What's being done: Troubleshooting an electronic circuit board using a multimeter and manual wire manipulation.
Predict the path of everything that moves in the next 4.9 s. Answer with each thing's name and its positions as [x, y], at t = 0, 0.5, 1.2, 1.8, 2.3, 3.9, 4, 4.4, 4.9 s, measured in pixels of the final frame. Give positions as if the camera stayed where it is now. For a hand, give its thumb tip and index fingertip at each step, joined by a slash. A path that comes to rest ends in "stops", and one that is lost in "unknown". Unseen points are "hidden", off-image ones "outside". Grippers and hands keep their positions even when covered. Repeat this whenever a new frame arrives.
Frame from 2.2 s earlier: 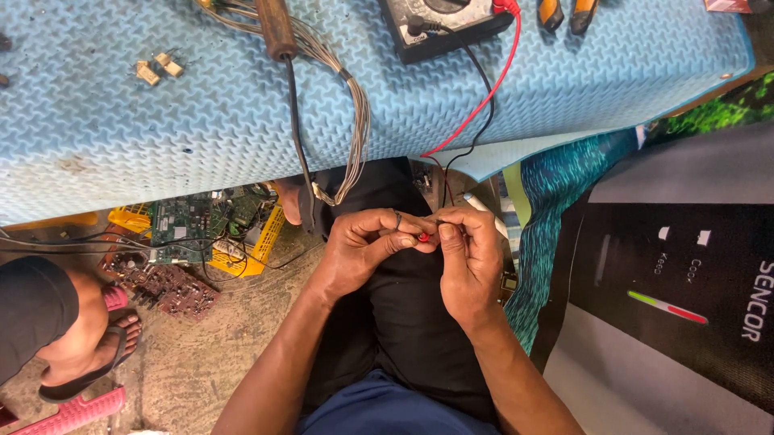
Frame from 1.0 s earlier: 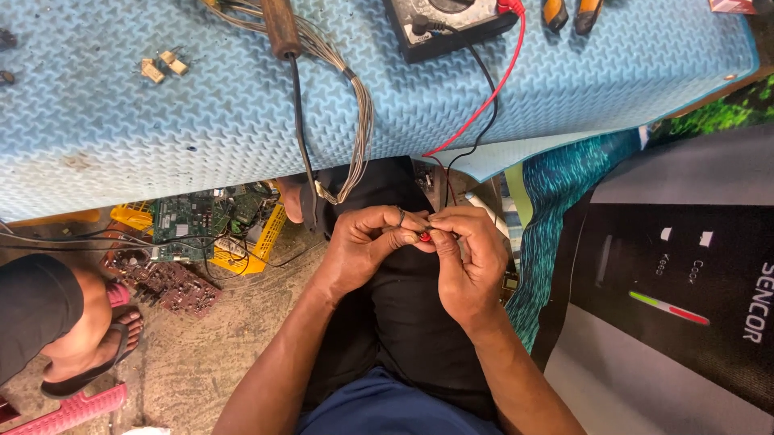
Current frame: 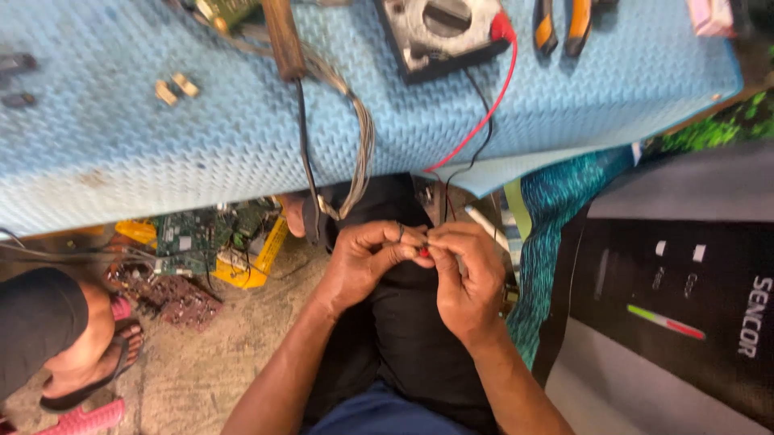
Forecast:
red multimeter probe: [423, 253] [425, 255] [424, 257] [422, 250] [423, 250] hidden [400, 259] [399, 261] [397, 268]
black multimeter probe: [429, 242] [431, 244] [430, 246] [427, 240] [432, 238] hidden [405, 229] [402, 232] [399, 241]
small dark capacitor: [420, 248] [420, 250] [419, 251] [417, 246] [419, 246] hidden hidden [60, 72] hidden
left hand: [416, 249]/[423, 250] [416, 250]/[425, 250] [417, 251]/[424, 253] [413, 247]/[422, 247] [413, 247]/[421, 246] [472, 352]/[495, 335] [299, 177]/[304, 172] [115, 68]/[120, 73] [58, 67]/[57, 67]
right hand: [437, 243]/[432, 241] [439, 249]/[433, 245] [441, 248]/[435, 244] [435, 242]/[430, 240] [438, 243]/[433, 236] [449, 253]/[454, 247] [410, 236]/[405, 231] [408, 242]/[404, 234] [405, 249]/[401, 239]

